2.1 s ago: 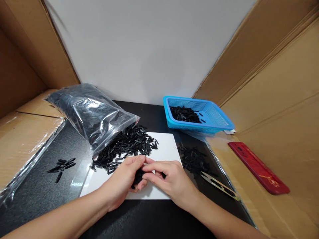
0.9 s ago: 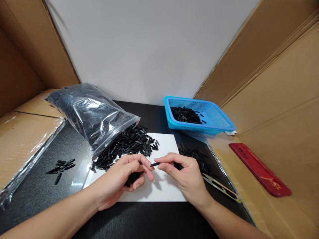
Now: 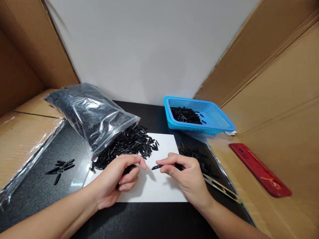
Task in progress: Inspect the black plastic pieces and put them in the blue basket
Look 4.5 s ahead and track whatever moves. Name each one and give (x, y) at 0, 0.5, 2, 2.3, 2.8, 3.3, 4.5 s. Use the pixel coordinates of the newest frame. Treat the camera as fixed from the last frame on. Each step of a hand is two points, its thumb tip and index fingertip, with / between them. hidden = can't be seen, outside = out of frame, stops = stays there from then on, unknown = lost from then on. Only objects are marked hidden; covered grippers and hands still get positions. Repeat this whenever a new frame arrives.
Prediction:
handful of black plastic pieces: (128, 172) (129, 172) (137, 172) (136, 172) (134, 172) (134, 171) (136, 170)
handful of black plastic pieces: (179, 167) (180, 166) (173, 171) (174, 171) (176, 169) (176, 169) (174, 167)
left hand: (141, 159)/(145, 169) (142, 157)/(148, 165) (155, 158)/(150, 169) (155, 158)/(149, 169) (149, 156)/(144, 164) (152, 156)/(148, 164) (154, 156)/(149, 170)
right hand: (157, 166)/(156, 165) (160, 163)/(158, 163) (153, 166)/(149, 162) (155, 165)/(149, 161) (156, 164)/(153, 162) (158, 164)/(157, 169) (156, 162)/(157, 164)

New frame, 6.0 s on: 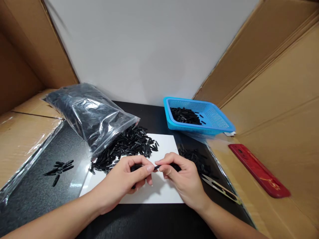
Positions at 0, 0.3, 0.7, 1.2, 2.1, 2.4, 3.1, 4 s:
handful of black plastic pieces: (136, 169) (137, 171) (136, 171) (138, 174) (138, 173) (140, 173) (143, 173) (143, 185)
handful of black plastic pieces: (175, 167) (174, 167) (176, 167) (173, 172) (174, 169) (173, 172) (170, 184) (173, 184)
black plastic piece: (157, 167) (156, 170) (157, 170) (153, 174) (155, 170) (157, 169) (159, 167) (161, 167)
left hand: (158, 165)/(154, 176) (158, 171)/(155, 178) (158, 170)/(157, 180) (155, 173)/(149, 188) (150, 171)/(150, 176) (150, 171)/(151, 176) (153, 168)/(154, 173) (148, 188)/(148, 194)
right hand: (158, 165)/(156, 169) (158, 164)/(156, 170) (159, 164)/(157, 169) (155, 167)/(153, 175) (158, 162)/(158, 172) (159, 161)/(160, 172) (162, 161)/(167, 174) (162, 160)/(168, 172)

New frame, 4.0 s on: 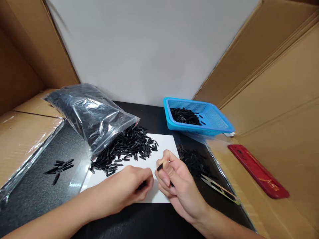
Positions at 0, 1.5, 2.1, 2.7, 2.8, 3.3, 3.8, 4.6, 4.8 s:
handful of black plastic pieces: (142, 185) (132, 168) (134, 171) (134, 167) (133, 167) (133, 176) (135, 177) (133, 179) (132, 177)
handful of black plastic pieces: (171, 183) (177, 167) (176, 166) (171, 171) (170, 170) (169, 175) (169, 169) (171, 166) (172, 165)
black plastic piece: (160, 167) (155, 161) (155, 160) (152, 166) (152, 165) hidden hidden hidden hidden
left hand: (147, 187)/(147, 194) (152, 161)/(149, 169) (155, 171)/(150, 181) (155, 164)/(146, 174) (154, 164)/(144, 176) (146, 148)/(157, 165) (146, 151)/(155, 157) (149, 155)/(148, 172) (148, 154)/(144, 170)
right hand: (161, 160)/(166, 171) (159, 162)/(155, 162) (160, 158)/(160, 164) (155, 163)/(157, 172) (153, 164)/(152, 167) (160, 153)/(163, 169) (149, 165)/(147, 169) (154, 162)/(155, 169) (153, 164)/(151, 162)

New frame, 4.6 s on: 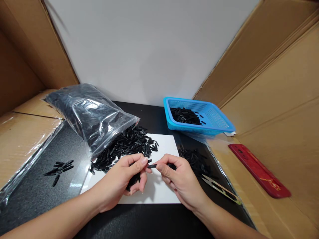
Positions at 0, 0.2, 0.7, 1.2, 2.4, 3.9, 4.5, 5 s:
handful of black plastic pieces: (134, 180) (132, 178) (133, 179) (133, 174) (138, 186) hidden hidden hidden
handful of black plastic pieces: (171, 167) (173, 166) (175, 165) (172, 169) (166, 172) (177, 167) stops
left hand: (149, 156)/(148, 172) (149, 154)/(145, 171) (151, 161)/(142, 172) (154, 164)/(147, 173) (141, 150)/(150, 153) (150, 158)/(148, 170) (158, 188)/(146, 191) (154, 169)/(142, 182)
right hand: (155, 163)/(155, 169) (154, 164)/(151, 163) (160, 159)/(159, 160) (153, 163)/(150, 163) (147, 170)/(145, 170) (157, 163)/(155, 163) (159, 159)/(156, 163) (158, 160)/(155, 163)

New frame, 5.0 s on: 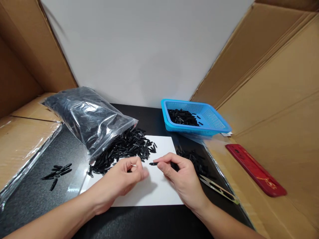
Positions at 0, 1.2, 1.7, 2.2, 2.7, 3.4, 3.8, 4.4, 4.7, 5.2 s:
handful of black plastic pieces: hidden (131, 183) (130, 181) (132, 172) (135, 172) (132, 168) (129, 166) (128, 176) stops
black plastic piece: hidden hidden (150, 167) (150, 167) (148, 167) (149, 165) (146, 161) (152, 166) stops
left hand: (152, 170)/(140, 184) (145, 155)/(148, 189) (148, 160)/(148, 174) (150, 163)/(145, 176) (144, 167)/(144, 177) (144, 163)/(144, 172) (145, 156)/(139, 173) (138, 161)/(148, 167) (144, 159)/(141, 166) (149, 164)/(145, 172)
right hand: (156, 162)/(153, 165) (142, 168)/(139, 174) (152, 165)/(151, 168) (153, 168)/(150, 166) (153, 168)/(148, 169) (158, 184)/(160, 199) (158, 173)/(147, 173) (155, 165)/(153, 165) (155, 165)/(153, 165) (155, 166)/(152, 167)

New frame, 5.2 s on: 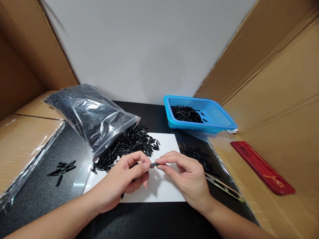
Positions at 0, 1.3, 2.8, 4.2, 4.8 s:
left hand: (153, 161)/(148, 169) (146, 164)/(150, 167) (153, 158)/(150, 168) (147, 153)/(153, 164) (146, 159)/(149, 168)

